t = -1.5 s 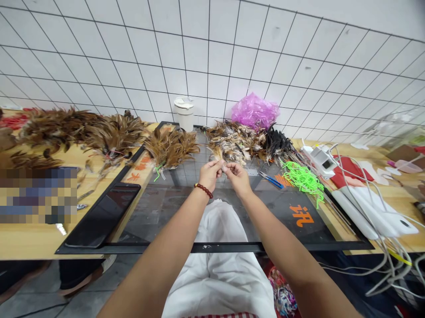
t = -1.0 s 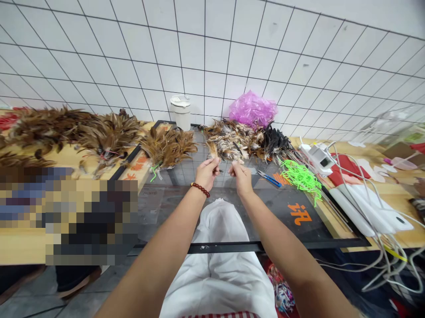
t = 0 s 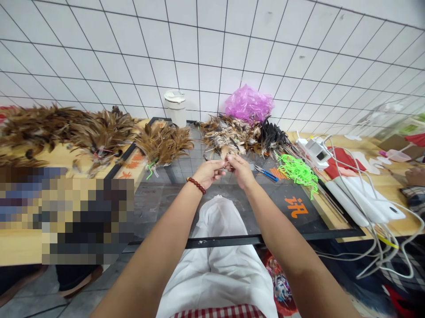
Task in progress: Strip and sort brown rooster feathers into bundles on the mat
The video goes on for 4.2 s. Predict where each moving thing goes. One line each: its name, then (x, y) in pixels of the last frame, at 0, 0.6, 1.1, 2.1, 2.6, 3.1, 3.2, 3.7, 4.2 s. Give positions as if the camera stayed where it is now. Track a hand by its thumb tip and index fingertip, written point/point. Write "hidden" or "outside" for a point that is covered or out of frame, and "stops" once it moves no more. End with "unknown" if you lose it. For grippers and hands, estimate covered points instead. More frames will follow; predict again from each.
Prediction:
small tan feather bunch: (226, 156) (218, 152) (229, 159) (226, 155) (208, 154) (218, 158) (218, 159) (224, 162) (225, 163)
blue thread snips: (267, 173) (267, 173) (267, 173) (267, 173) (257, 168) (236, 171) stops
left hand: (227, 163)/(227, 164) (222, 158)/(221, 158) (232, 170)/(229, 172) (230, 165)/(227, 166) (219, 155)/(216, 157) (226, 160)/(224, 162) (227, 162)/(225, 165) (231, 166)/(229, 165) (233, 167)/(230, 169)
right hand: (227, 160)/(225, 159) (223, 163)/(224, 158) (227, 159)/(224, 163) (231, 160)/(230, 156) (257, 169)/(256, 168) (238, 171)/(237, 179) stops

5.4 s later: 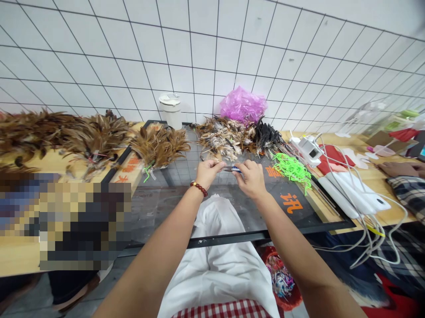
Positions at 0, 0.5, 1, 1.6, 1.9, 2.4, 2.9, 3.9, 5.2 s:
small tan feather bunch: (216, 161) (216, 161) (214, 158) (213, 156) (224, 161) (239, 169) (237, 163) (229, 161) (220, 157)
blue thread snips: (232, 169) (231, 170) (236, 171) (273, 173) stops
left hand: (226, 163)/(224, 166) (226, 164)/(224, 167) (224, 162)/(221, 166) (224, 161)/(222, 163) (232, 167)/(229, 170) (240, 175)/(238, 178) (242, 173)/(237, 177) (237, 169)/(233, 174) (227, 162)/(227, 165)
right hand: (234, 173)/(234, 167) (233, 173)/(234, 168) (238, 172)/(239, 168) (239, 169)/(239, 169) (230, 172)/(231, 170) (240, 165)/(240, 169) (237, 166)/(237, 168) (238, 169)/(237, 168) (247, 177)/(247, 178)

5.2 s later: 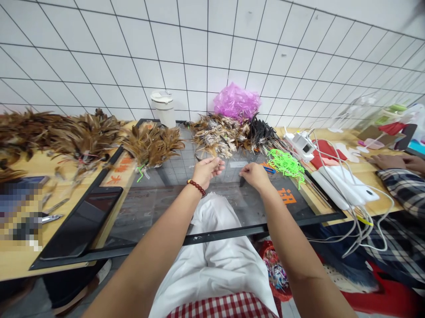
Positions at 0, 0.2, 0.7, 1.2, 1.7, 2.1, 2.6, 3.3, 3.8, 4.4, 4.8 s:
small tan feather bunch: (214, 154) (215, 154) (226, 159) (229, 161) (230, 159) (235, 159) (225, 156) (235, 158) (226, 155) (226, 154) (230, 158)
left hand: (221, 158)/(221, 161) (222, 160)/(222, 163) (230, 168)/(230, 170) (230, 170)/(228, 171) (230, 170)/(230, 171) (232, 170)/(233, 173) (228, 165)/(227, 165) (234, 170)/(234, 174) (231, 166)/(232, 166) (229, 164)/(230, 164) (232, 171)/(234, 171)
right hand: (242, 173)/(241, 174) (238, 169)/(236, 170) (233, 168)/(230, 171) (239, 161)/(237, 155) (230, 167)/(228, 169) (232, 166)/(232, 169) (226, 172)/(229, 155) (231, 166)/(229, 167) (228, 169)/(230, 156) (227, 169)/(234, 147) (233, 166)/(228, 168)

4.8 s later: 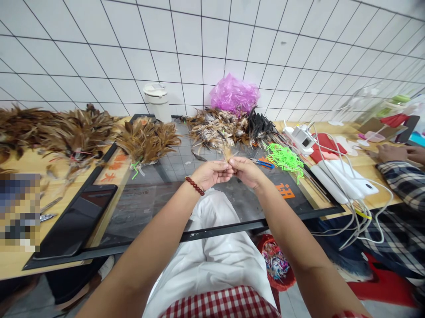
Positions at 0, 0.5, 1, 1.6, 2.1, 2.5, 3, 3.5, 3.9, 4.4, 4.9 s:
small tan feather bunch: (227, 154) (232, 154) (223, 148) (230, 153) (217, 149) (220, 149) (220, 150) (230, 154) (234, 155) (220, 150) (229, 153)
left hand: (229, 166)/(231, 167) (231, 167)/(233, 170) (225, 160)/(227, 160) (231, 166)/(231, 167) (223, 157)/(222, 158) (225, 158)/(224, 159) (225, 158)/(222, 161) (231, 169)/(230, 169) (233, 168)/(232, 170) (226, 160)/(227, 160) (231, 168)/(229, 169)
right hand: (230, 161)/(225, 163) (228, 162)/(229, 165) (224, 164)/(228, 147) (229, 160)/(229, 165) (223, 166)/(228, 162) (226, 162)/(227, 159) (226, 164)/(224, 163) (229, 163)/(227, 165) (229, 162)/(231, 166) (222, 165)/(229, 153) (229, 162)/(229, 165)

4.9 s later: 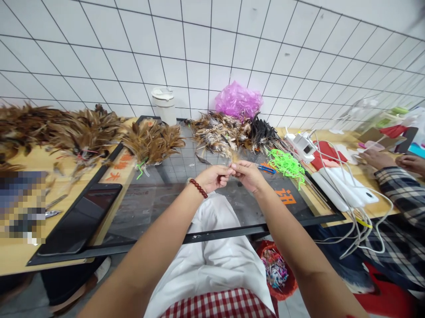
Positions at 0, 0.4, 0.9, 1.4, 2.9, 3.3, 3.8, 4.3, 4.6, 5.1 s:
small tan feather bunch: (233, 157) (233, 158) (173, 142) (189, 144) (174, 144) (173, 142) (209, 151) (219, 157) (175, 139) (166, 142)
dark brown feather: (202, 159) (202, 159) (202, 159) (205, 152) (169, 144) (169, 142) (206, 148) (219, 155) (174, 136) (166, 140)
dark brown feather: hidden hidden hidden hidden hidden (222, 142) (217, 155) (221, 156) (176, 137) (168, 142)
left hand: (234, 172)/(232, 172) (236, 172)/(232, 175) (184, 142)/(184, 144) (197, 146)/(197, 149) (180, 146)/(182, 147) (180, 145)/(182, 146) (207, 154)/(207, 156) (220, 164)/(219, 164) (187, 143)/(186, 145) (172, 146)/(173, 148)
right hand: (232, 166)/(232, 169) (231, 166)/(234, 170) (221, 170)/(222, 170) (207, 160)/(209, 161) (195, 153)/(199, 151) (223, 158)/(224, 159) (221, 158)/(224, 160) (219, 161)/(223, 163) (211, 162)/(210, 161) (217, 170)/(219, 175)

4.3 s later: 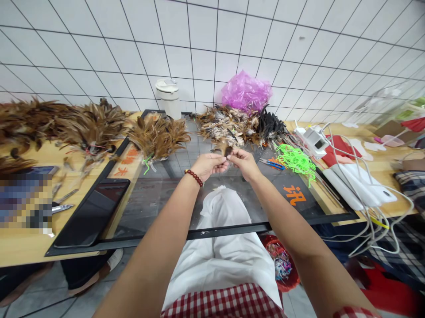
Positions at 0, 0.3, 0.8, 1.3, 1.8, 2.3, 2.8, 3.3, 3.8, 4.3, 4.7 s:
small tan feather bunch: (227, 153) (181, 133) (173, 137) (195, 138) (201, 144) (210, 146) (214, 148) (223, 150) (197, 141) (207, 147) (208, 145)
dark brown feather: (227, 151) (181, 131) (173, 135) (195, 137) (201, 143) (208, 144) (213, 146) (223, 148) (196, 139) (206, 145) (207, 144)
dark brown feather: (228, 152) (182, 132) (174, 136) (196, 137) (202, 144) (210, 145) (214, 147) (224, 149) (198, 140) (208, 146) (209, 144)
left hand: (228, 160)/(226, 160) (194, 137)/(193, 140) (178, 141)/(179, 143) (200, 146)/(201, 148) (206, 151)/(205, 153) (212, 152)/(213, 153) (218, 158)/(217, 159) (222, 163)/(224, 166) (204, 148)/(205, 150) (212, 157)/(211, 157) (213, 154)/(211, 155)
right hand: (227, 157)/(230, 159) (219, 158)/(216, 157) (226, 166)/(227, 171) (307, 287)/(307, 283) (230, 165)/(232, 166) (215, 153)/(215, 153) (217, 155)/(218, 157) (218, 158)/(222, 161) (219, 157)/(221, 156) (223, 155)/(221, 156) (214, 156)/(214, 154)

